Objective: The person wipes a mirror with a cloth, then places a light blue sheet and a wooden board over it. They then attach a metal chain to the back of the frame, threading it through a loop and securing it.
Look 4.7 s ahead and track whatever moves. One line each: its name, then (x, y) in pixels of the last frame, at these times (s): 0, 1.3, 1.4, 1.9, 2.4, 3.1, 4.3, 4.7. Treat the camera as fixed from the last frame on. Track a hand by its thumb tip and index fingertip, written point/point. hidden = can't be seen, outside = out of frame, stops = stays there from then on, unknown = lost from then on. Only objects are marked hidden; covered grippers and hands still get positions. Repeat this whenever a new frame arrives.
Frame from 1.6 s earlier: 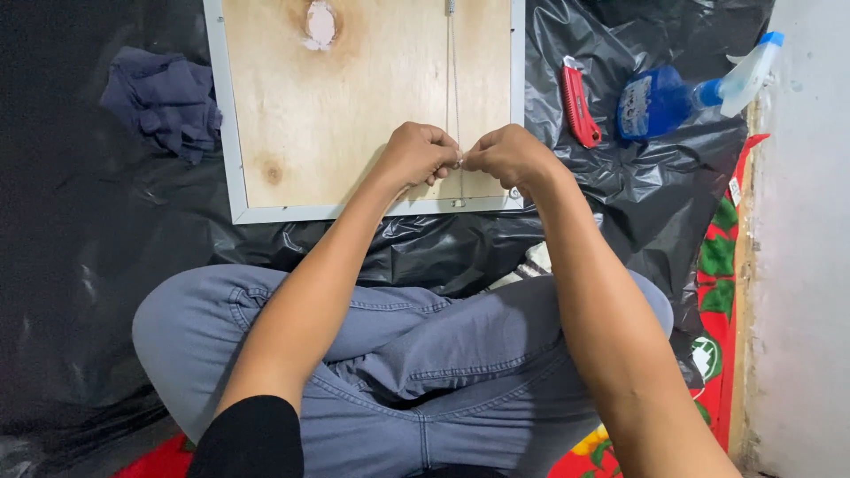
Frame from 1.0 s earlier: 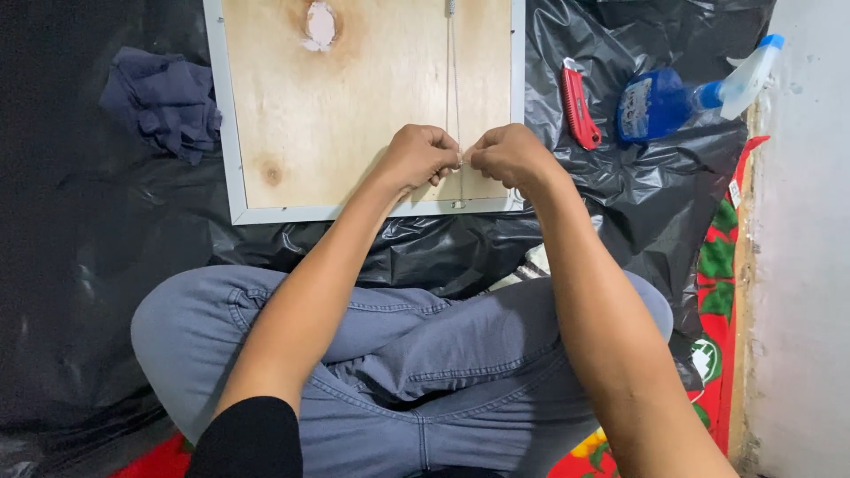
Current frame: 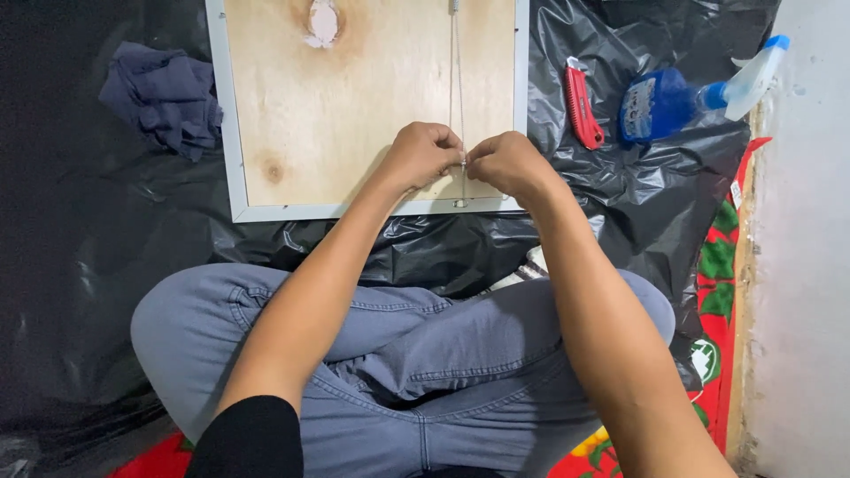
thin silver metal hanging chain: (460, 117) (459, 114) (462, 115) (462, 118) (461, 129) (444, 129) (449, 118) (449, 119)
left hand: (461, 161)/(461, 158) (458, 155)/(461, 157) (457, 154)/(462, 155) (462, 159)/(462, 156) (461, 169)/(460, 163) (447, 178)/(449, 174) (446, 165)/(444, 170) (444, 164)/(448, 167)
right hand: (477, 173)/(466, 162) (468, 157)/(470, 167) (468, 159)/(469, 165) (466, 163)/(484, 165) (473, 184)/(492, 175) (486, 162)/(485, 161) (466, 169)/(460, 164) (466, 171)/(459, 169)

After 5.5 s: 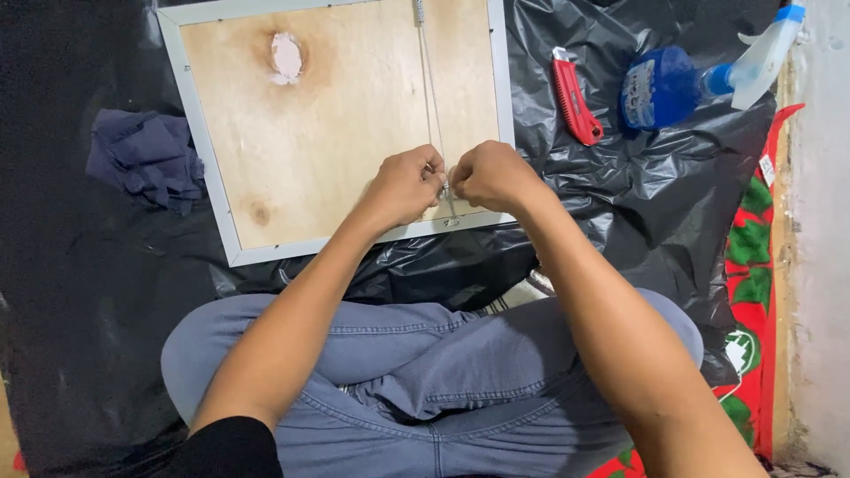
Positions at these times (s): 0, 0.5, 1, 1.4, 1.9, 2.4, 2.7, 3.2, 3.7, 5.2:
right hand: (463, 187)/(459, 182) (452, 198)/(458, 182) (454, 193)/(461, 190) (497, 189)/(504, 189) (503, 153)/(516, 159) (468, 190)/(460, 185) (462, 192)/(456, 185) (462, 196)/(457, 188) (457, 198)/(466, 190) (457, 198)/(452, 190)

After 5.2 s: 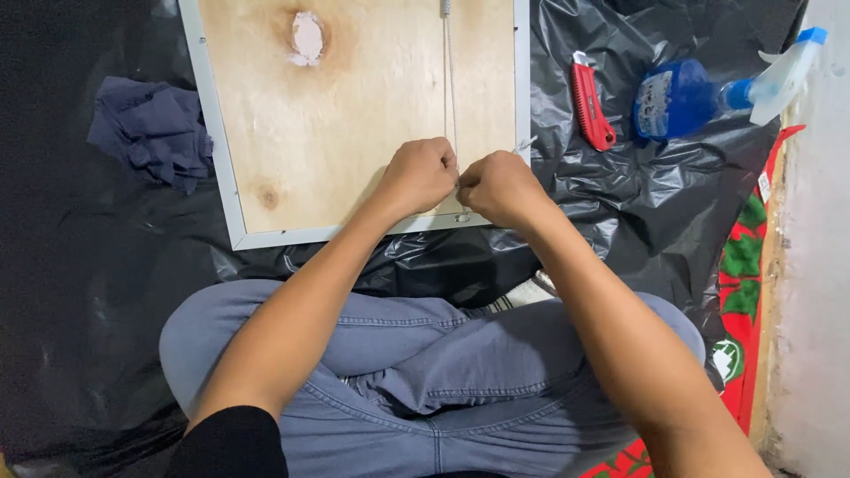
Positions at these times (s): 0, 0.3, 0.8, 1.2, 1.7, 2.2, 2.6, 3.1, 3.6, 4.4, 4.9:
right hand: (468, 194)/(462, 186) (465, 197)/(461, 190) (466, 197)/(466, 187) (467, 201)/(468, 191) (474, 194)/(473, 189) (470, 189)/(476, 189) (491, 182)/(489, 181) (497, 167)/(497, 161) (468, 199)/(464, 191) (458, 200)/(465, 188) (474, 191)/(472, 190)

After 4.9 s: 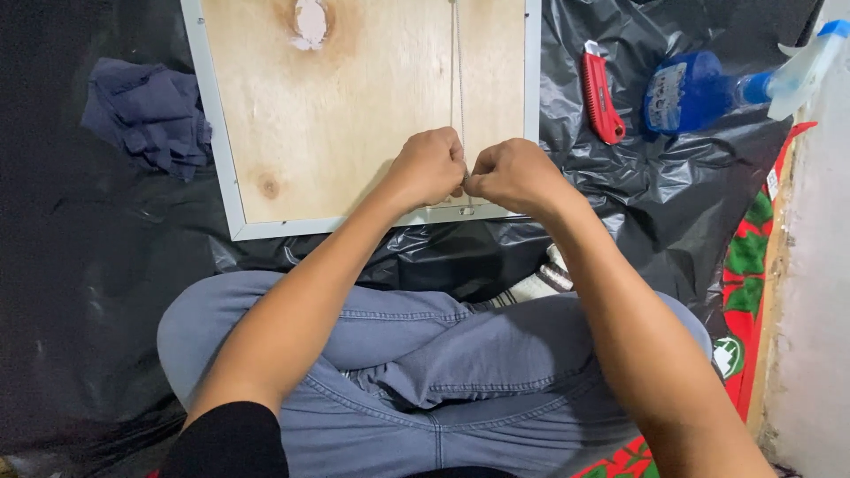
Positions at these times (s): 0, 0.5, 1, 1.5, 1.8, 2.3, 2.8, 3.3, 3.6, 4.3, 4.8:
right hand: (479, 184)/(476, 183) (474, 171)/(480, 176) (470, 179)/(473, 179) (572, 151)/(562, 146) (500, 180)/(491, 173) (486, 179)/(482, 170) (471, 193)/(466, 184) (473, 193)/(467, 185) (474, 197)/(465, 184) (471, 198)/(475, 194) (534, 176)/(533, 179)

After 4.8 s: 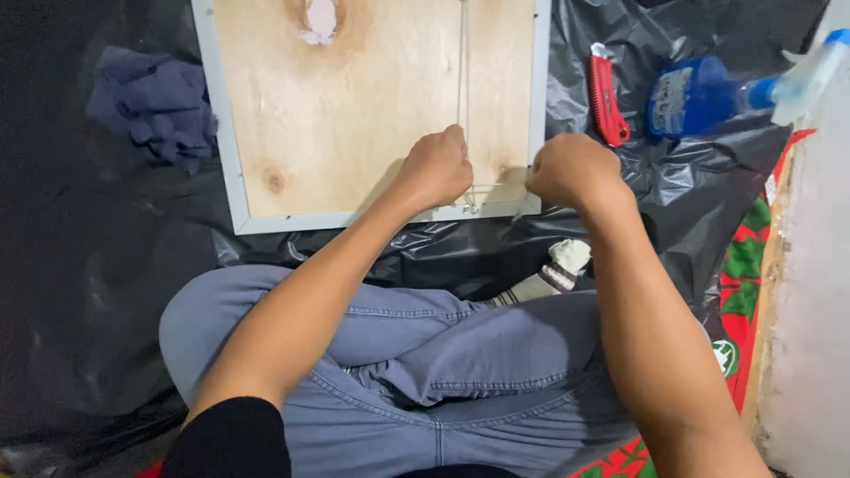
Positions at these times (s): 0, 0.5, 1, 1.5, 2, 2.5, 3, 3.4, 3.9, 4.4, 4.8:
right hand: (542, 177)/(540, 180) (489, 192)/(485, 186) (488, 201)/(477, 184) (484, 199)/(476, 186) (476, 193)/(486, 190) (485, 191)/(492, 185) (479, 195)/(487, 188) (476, 196)/(483, 193) (478, 197)/(484, 193) (508, 170)/(509, 174) (495, 174)/(500, 173)

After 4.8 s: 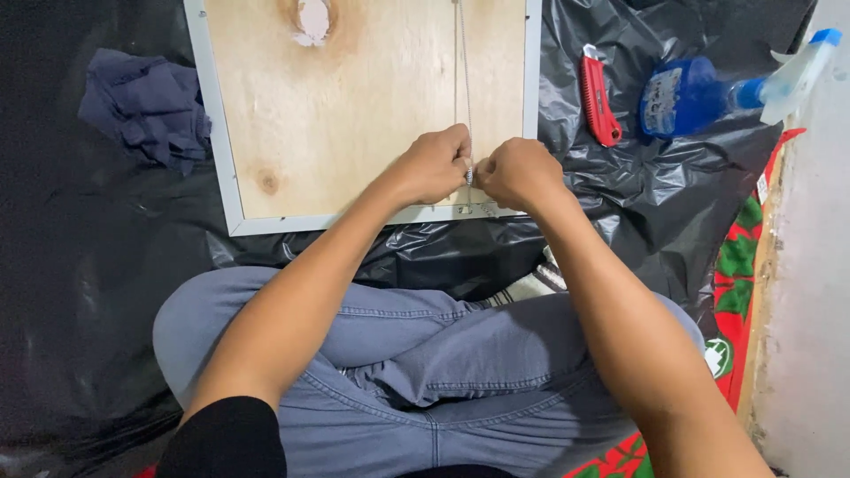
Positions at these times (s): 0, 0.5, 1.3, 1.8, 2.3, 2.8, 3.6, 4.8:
right hand: (489, 175)/(494, 173) (484, 190)/(508, 177) (488, 198)/(478, 191) (485, 193)/(475, 187) (466, 203)/(480, 191) (483, 194)/(486, 192) (478, 197)/(481, 190) (485, 200)/(478, 193)

